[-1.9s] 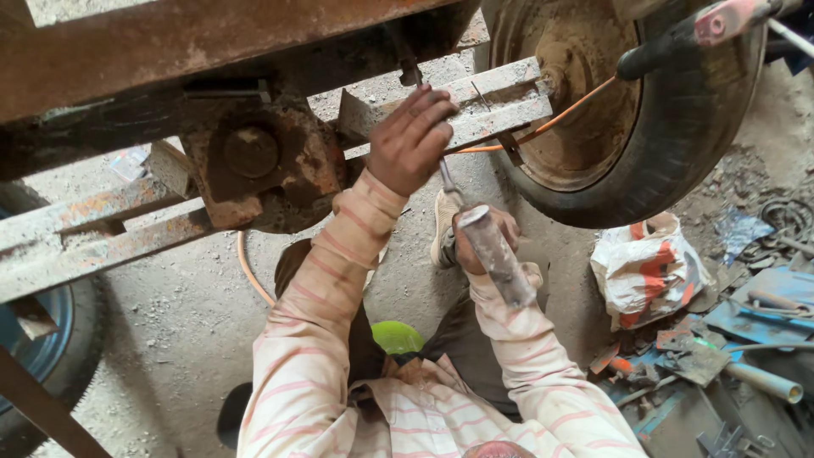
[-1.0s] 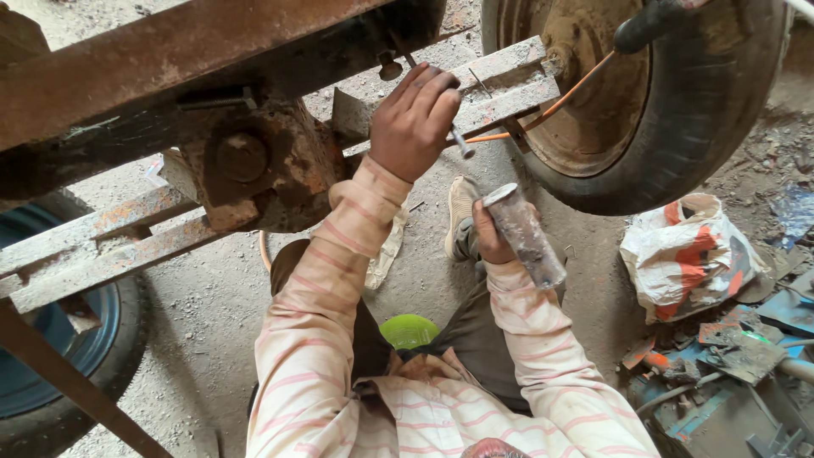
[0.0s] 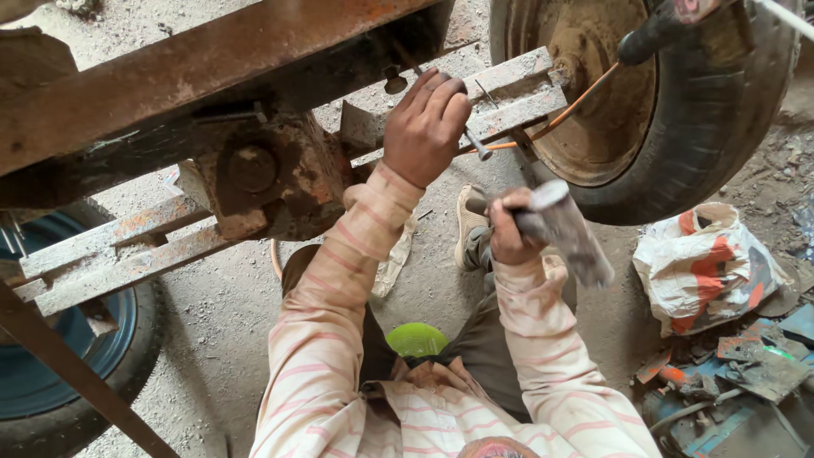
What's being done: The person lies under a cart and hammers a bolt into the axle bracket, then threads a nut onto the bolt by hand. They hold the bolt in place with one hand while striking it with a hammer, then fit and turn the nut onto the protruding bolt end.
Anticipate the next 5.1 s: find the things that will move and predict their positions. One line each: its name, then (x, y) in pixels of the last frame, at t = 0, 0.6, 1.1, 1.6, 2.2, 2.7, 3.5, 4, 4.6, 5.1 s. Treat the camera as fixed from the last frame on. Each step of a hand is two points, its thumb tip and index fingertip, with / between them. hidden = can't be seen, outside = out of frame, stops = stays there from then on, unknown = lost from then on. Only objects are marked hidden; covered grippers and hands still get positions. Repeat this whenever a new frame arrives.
short-handled metal hammer: (567, 233) (546, 217) (543, 216) (538, 214) (533, 193) (548, 184) (557, 199) (537, 203) stops
long thin steel rod with flared head: (449, 106) (444, 106) (439, 101) (438, 103) (437, 90) (447, 90) (461, 128) (454, 111) stops
left hand: (465, 99)/(459, 102) (459, 106)/(459, 103) (457, 96)/(453, 96) (454, 101)/(452, 97) (455, 86)/(448, 85) (467, 89)/(462, 83) (486, 147)/(494, 137) (475, 120)/(475, 118) (477, 115)/(478, 110) (476, 119)/(479, 112)
right hand: (496, 202)/(504, 200) (485, 198)/(496, 196) (484, 196)/(494, 193) (477, 195)/(485, 193) (478, 189)/(484, 183) (487, 188)/(491, 188) (493, 192)/(497, 190) (488, 195)/(494, 188) stops

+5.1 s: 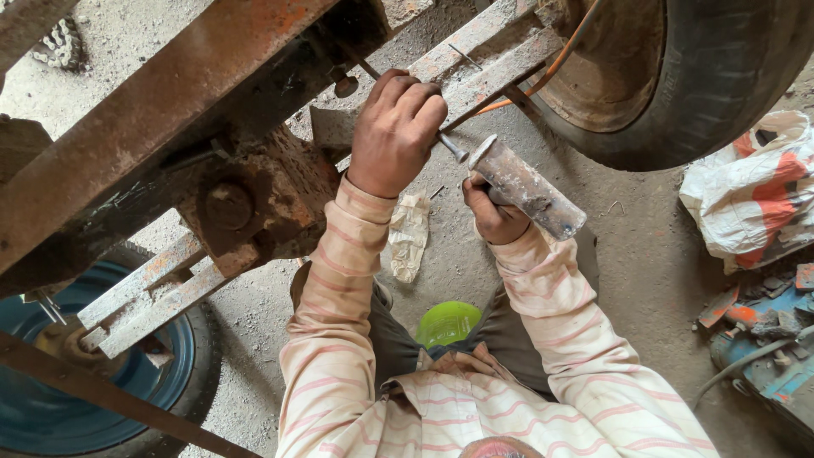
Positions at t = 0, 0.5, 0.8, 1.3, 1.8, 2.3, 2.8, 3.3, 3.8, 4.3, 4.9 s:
short-handled metal hammer: (527, 188) (544, 244) (526, 211) (528, 211) (523, 213) (527, 174) (522, 178) (532, 183) (520, 201) (527, 169) (524, 174)
long thin steel rod with flared head: (411, 109) (408, 110) (412, 111) (418, 109) (414, 106) (422, 105) (431, 111) stops
left hand: (435, 112)/(435, 104) (436, 117)/(433, 108) (441, 112)/(434, 107) (451, 110)/(443, 109) (442, 102)/(434, 99) (445, 103)/(447, 100) (455, 104)/(454, 105) (457, 111)/(454, 115) (453, 111)/(453, 113) (450, 114)/(453, 116) (463, 118)/(454, 129)
right hand: (474, 188)/(476, 183) (479, 204)/(488, 201) (484, 196)/(510, 179) (480, 196)/(495, 184) (479, 185)/(489, 176) (477, 187)/(479, 185) (484, 190)/(485, 182) (485, 190)/(487, 188) (478, 200)/(500, 185) (482, 196)/(484, 196) (479, 206)/(485, 201)

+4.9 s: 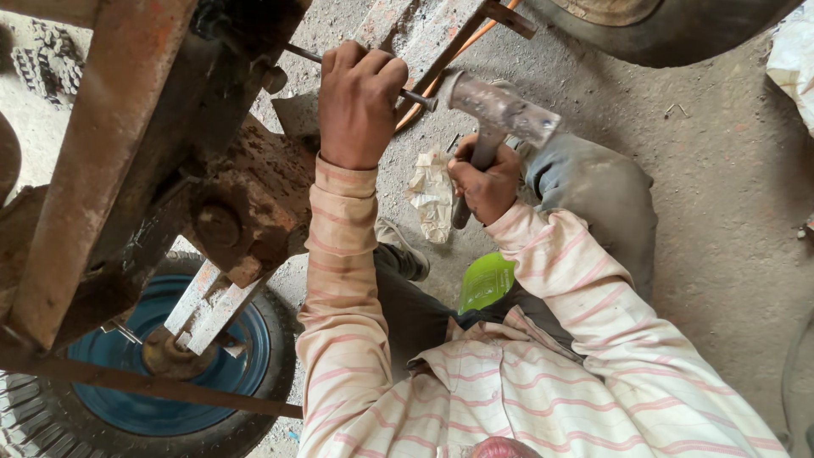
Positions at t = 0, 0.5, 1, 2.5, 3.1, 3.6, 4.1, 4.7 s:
short-handled metal hammer: (500, 112) (529, 133) (423, 158) (397, 250) (266, 277) (211, 194) (216, 258) (216, 258)
long thin steel rod with flared head: (360, 76) (364, 76) (387, 91) (415, 272) (368, 253) (350, 233) (364, 219) (333, 127)
left hand: (397, 68)/(391, 84) (401, 76)/(400, 87) (400, 94)/(397, 101) (426, 281)/(426, 273) (393, 285)/(398, 283) (374, 269)/(380, 259) (395, 316)/(395, 300) (377, 314)/(379, 295)
right hand: (454, 164)/(458, 158) (466, 165)/(476, 156) (443, 186)/(449, 175) (464, 197)/(464, 194) (404, 195)/(406, 187) (336, 113)/(324, 81) (406, 229)/(403, 210) (333, 136)/(312, 102)

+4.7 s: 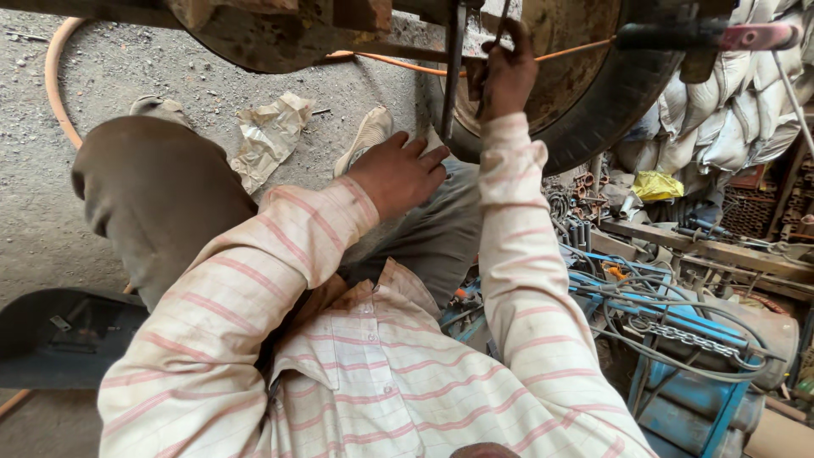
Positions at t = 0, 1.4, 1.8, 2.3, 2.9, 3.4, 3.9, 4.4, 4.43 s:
long thin steel rod with flared head: (500, 38) outside (493, 5) outside outside outside outside outside outside
left hand: (419, 187)/(428, 172) (412, 170)/(414, 164) (407, 166)/(409, 159) (405, 168)/(408, 162) (412, 161)/(412, 154) (395, 152)/(398, 144) (406, 156)/(406, 152) (407, 140)/(404, 144) (407, 138)/(404, 143)
right hand: (496, 42)/(508, 11) outside (490, 16)/outside outside outside outside outside outside outside

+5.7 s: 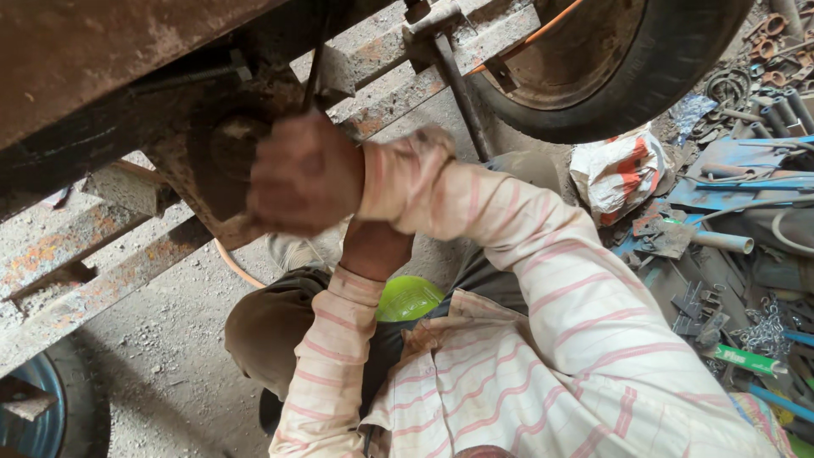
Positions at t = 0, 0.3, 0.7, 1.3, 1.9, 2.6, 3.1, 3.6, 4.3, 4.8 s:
long thin steel rod with flared head: (312, 87) (315, 66) (301, 69) hidden hidden (323, 56) (319, 62) (315, 68) (372, 91) (420, 110)
left hand: (409, 224)/(416, 194) (406, 230)/(412, 221) (405, 229)/(409, 218) (401, 233)/(407, 218) (409, 226)/(413, 217) (404, 225)/(408, 220) (405, 230)/(409, 220) (405, 227)/(409, 214) (411, 220)/(410, 210) (411, 226)/(409, 203)
right hand: (246, 221)/(282, 195) (226, 184)/(255, 168) (226, 177)/(225, 160) (224, 126)/(246, 104) (192, 107)/(229, 105) (282, 142)/(313, 139) (236, 155)/(272, 145) (285, 164)/(311, 157) (271, 153)/(300, 148) (349, 260)/(376, 240)

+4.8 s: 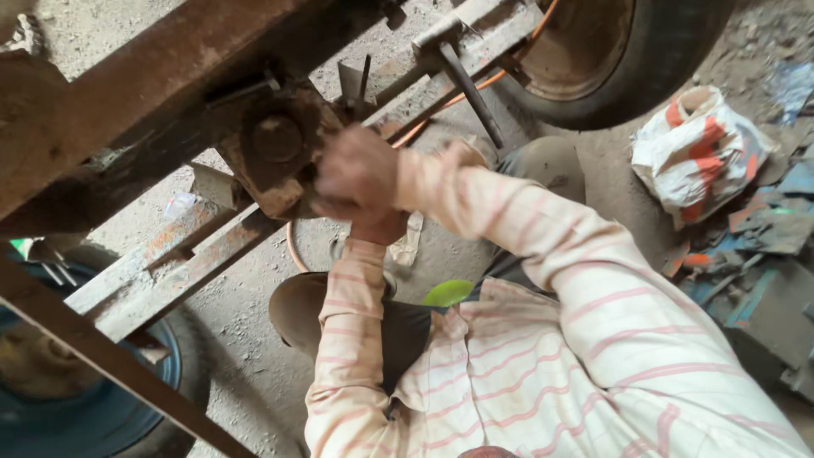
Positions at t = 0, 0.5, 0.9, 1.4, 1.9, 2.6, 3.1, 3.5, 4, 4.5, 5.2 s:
long thin steel rod with flared head: (364, 84) (486, 243) (455, 270) (415, 276) (403, 257) (396, 182) hidden hidden hidden hidden hidden
steel hex-head bolt: (244, 90) (244, 90) (244, 90) (244, 90) (244, 90) (244, 90) (244, 90) (244, 90) (241, 97) (341, 175) (374, 259)
left hand: (413, 205)/(409, 184) (470, 265)/(464, 230) (450, 269)/(450, 267) (401, 278)/(392, 270) (421, 284)/(396, 270) (351, 383)/(334, 375) (335, 385)/(321, 379) (338, 373)/(325, 368) (342, 374)/(328, 369) (343, 369)/(327, 364) (365, 256)/(366, 248)
right hand: (325, 204)/(346, 189) (483, 230)/(473, 237) (466, 274)/(451, 275) (399, 288)/(398, 284) (425, 294)/(409, 274) (406, 179)/(393, 168) (280, 45)/(276, 31) (282, 80)/(268, 48) (255, 102)/(265, 87) (351, 212)/(342, 195) (369, 276)/(374, 267)

